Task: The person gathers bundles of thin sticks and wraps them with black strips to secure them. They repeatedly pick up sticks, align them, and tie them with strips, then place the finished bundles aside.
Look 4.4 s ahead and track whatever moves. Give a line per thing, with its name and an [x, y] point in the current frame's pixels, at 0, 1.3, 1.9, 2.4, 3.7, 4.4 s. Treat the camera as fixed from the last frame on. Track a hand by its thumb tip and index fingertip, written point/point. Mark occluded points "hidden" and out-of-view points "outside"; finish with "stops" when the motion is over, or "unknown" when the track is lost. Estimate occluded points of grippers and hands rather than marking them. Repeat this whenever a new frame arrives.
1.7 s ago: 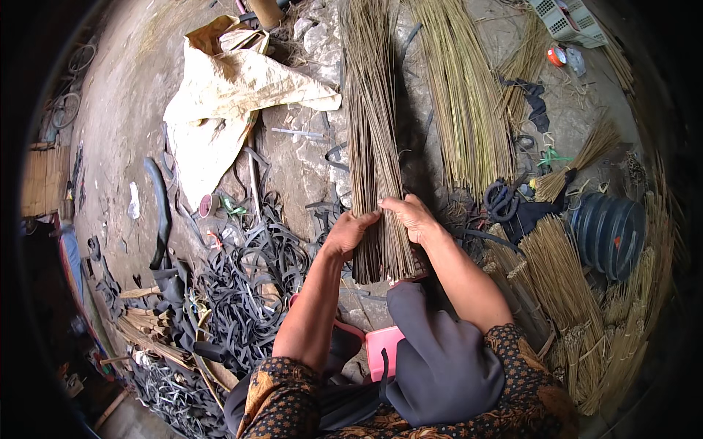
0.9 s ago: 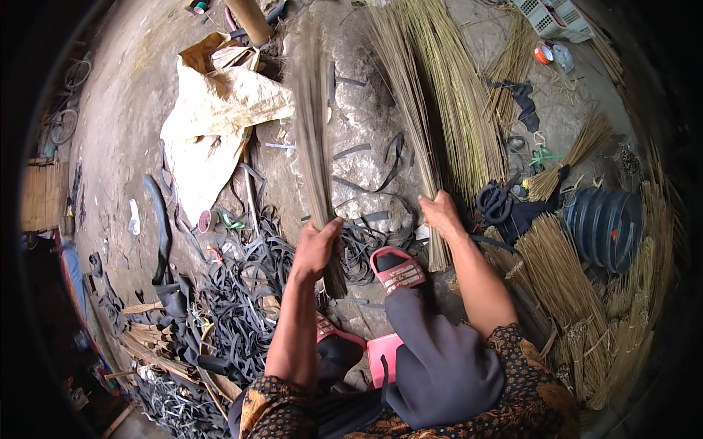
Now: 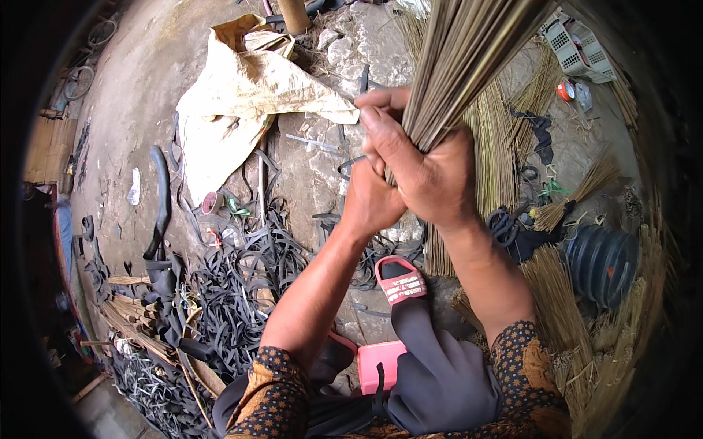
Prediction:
bundle of thin brown sticks: [450, 77] [381, 125] [377, 125] [377, 128] [416, 136] [422, 137]
black rubber strip: hidden [410, 173] [416, 220] [425, 210] [351, 192] [354, 199]
left hand: [419, 174]/[411, 142] [335, 216]/[321, 212] [326, 213]/[309, 212] [327, 216]/[311, 214] [337, 212]/[327, 210] [348, 217]/[338, 197]
right hand: [372, 122]/[364, 107] [388, 207]/[385, 205] [420, 183]/[417, 181] [441, 156]/[441, 143] [365, 204]/[360, 195] [358, 201]/[359, 186]

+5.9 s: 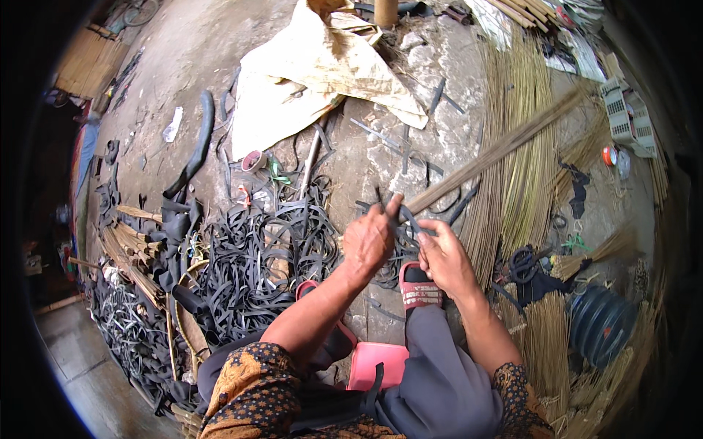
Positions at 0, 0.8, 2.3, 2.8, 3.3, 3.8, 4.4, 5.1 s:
bundle of thin brown sticks: [478, 165] [488, 161] [503, 146] [509, 158] [510, 170] [534, 192] [523, 188] [492, 135]
black rubber strip: [408, 216] [417, 229] [412, 226] [421, 224] [421, 211] [422, 252] [422, 230] [426, 218]
left hand: [390, 224]/[397, 195] [413, 254]/[420, 240] [428, 254]/[429, 242] [430, 246]/[424, 226] [419, 221]/[397, 204] [430, 251]/[432, 263] [421, 239]/[413, 218] [435, 223]/[430, 224]
right hand: [419, 230]/[412, 235] [427, 240]/[414, 223] [431, 231]/[415, 220] [434, 233]/[424, 221] [437, 233]/[431, 242] [437, 241]/[429, 239] [433, 222]/[433, 209] [439, 234]/[445, 233]

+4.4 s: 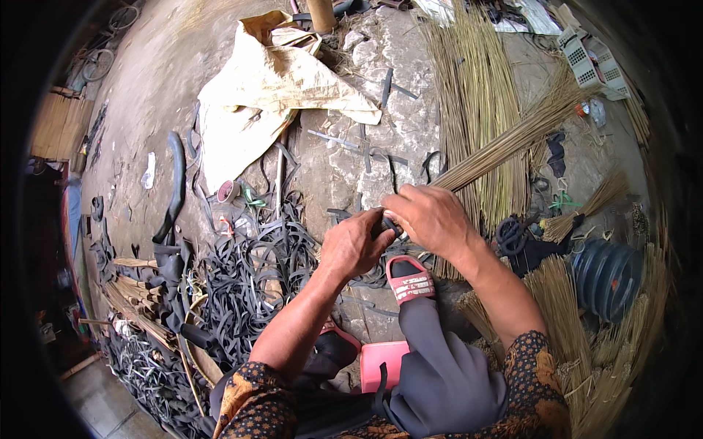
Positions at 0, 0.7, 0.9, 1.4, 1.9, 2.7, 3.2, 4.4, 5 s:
bundle of thin brown sticks: [483, 160] [437, 116] [424, 102] [415, 106] [399, 114] [197, 90] [208, 114] [132, 184] [132, 184]
bundle of thin brown sticks: [454, 143] [454, 143] [454, 143] [454, 143] [454, 143] [454, 143] [454, 143] [454, 158] [470, 164]
black rubber strip: [390, 225] [389, 213] [386, 198] [399, 190] [393, 201] [331, 168] [316, 161] hidden hidden
left hand: [392, 234]/[381, 215] [399, 216]/[396, 218] [395, 201]/[392, 201] [404, 192]/[399, 194] [408, 205]/[398, 185] [293, 87]/[285, 121] [296, 133]/[302, 141] [415, 248]/[416, 252] [440, 217]/[429, 221]
right hand: [398, 216]/[394, 203] [405, 226]/[410, 224] [409, 213]/[418, 206] [413, 208]/[423, 196] [404, 230]/[406, 187] [425, 204]/[422, 186] [446, 216]/[454, 203] [432, 239]/[455, 232] [449, 242]/[450, 240]

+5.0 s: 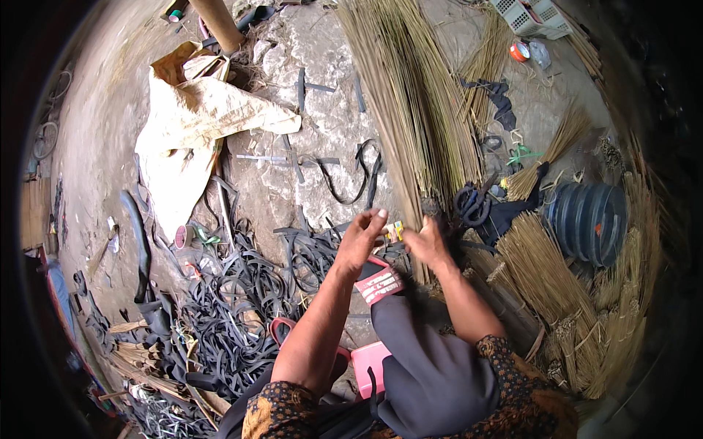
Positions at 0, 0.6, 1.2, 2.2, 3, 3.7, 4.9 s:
bundle of thin brown sticks: [395, 148] [470, 197] [420, 124] [405, 67] [273, 158] [327, 154] [322, 238]
black rubber strip: hidden hidden hidden hidden hidden [300, 227] [344, 268]
left hand: [384, 211]/[378, 214] [436, 230]/[422, 201] [385, 196]/[372, 189] [386, 228]/[364, 214] [298, 242]/[287, 242] [306, 235]/[289, 221] [363, 300]/[360, 288]
right hand: [404, 231]/[405, 228] [449, 178]/[439, 139] [362, 157]/[357, 146] [353, 173]/[351, 169] [337, 237]/[335, 229] [313, 233]/[313, 241] [336, 257]/[334, 249]

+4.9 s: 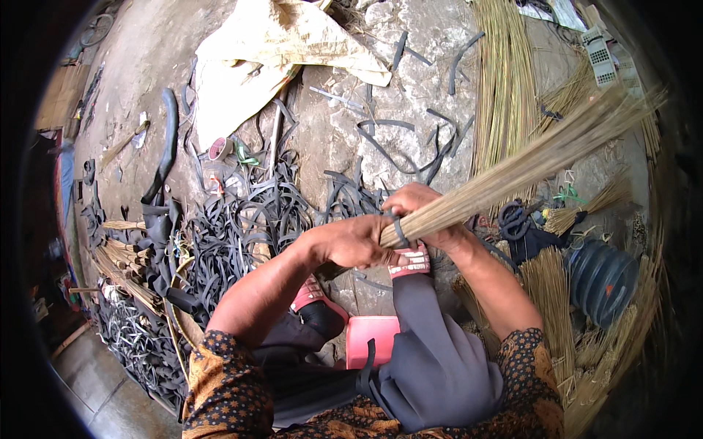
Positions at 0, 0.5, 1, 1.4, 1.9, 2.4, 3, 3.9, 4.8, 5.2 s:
bundle of thin brown sticks: [494, 181] [476, 145] [444, 145] [441, 110] [490, 157] [477, 146] [443, 119] [482, 132] [464, 108] [431, 91]
black rubber strip: [399, 230] [390, 190] [387, 197] [378, 189] [399, 218] [380, 194] [378, 194] [376, 181] [383, 175] [365, 179]
left hand: [408, 267]/[403, 256] [386, 205]/[381, 200] [381, 196]/[375, 185] [378, 198]/[367, 184] [410, 245]/[397, 231] [388, 209]/[378, 195] [370, 198]/[358, 186] [379, 208]/[365, 190] [386, 193]/[365, 174] [367, 172]/[356, 184]
right hand: [394, 217]/[395, 209] [388, 190]/[394, 187] [392, 199]/[389, 195] [408, 223]/[407, 234] [407, 205]/[406, 193] [386, 190]/[387, 200] [413, 224]/[406, 232] [379, 177]/[374, 199] [401, 193]/[395, 197] [408, 245]/[409, 252]

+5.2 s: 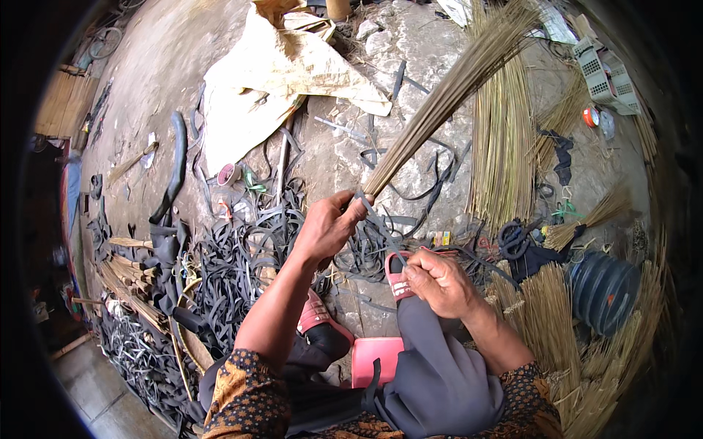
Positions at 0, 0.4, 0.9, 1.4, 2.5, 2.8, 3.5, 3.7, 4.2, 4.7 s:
bundle of thin brown sticks: [428, 121] [467, 164] [477, 168] [427, 126] [271, 108] [273, 150] [243, 108] [200, 130] [109, 180] [109, 180]
black rubber strip: [368, 206] [389, 237] [391, 225] [395, 205] [380, 219] [368, 258] [333, 171] [294, 169] hidden hidden
left hand: [370, 200]/[360, 211] [397, 234]/[402, 243] [398, 234]/[388, 216] [400, 204]/[396, 200] [357, 155]/[361, 174] [341, 202]/[347, 216] [334, 143]/[332, 160] [274, 141]/[282, 149] [144, 206]/[157, 204] [256, 218]/[259, 222]
right hand: [410, 267]/[410, 274] [410, 219]/[402, 215] [401, 222]/[410, 218] [407, 222]/[415, 223] [374, 245]/[386, 234] [373, 300]/[385, 298] [430, 207]/[423, 202] [426, 216]/[422, 209] [514, 182]/[532, 184] [499, 180]/[521, 179]

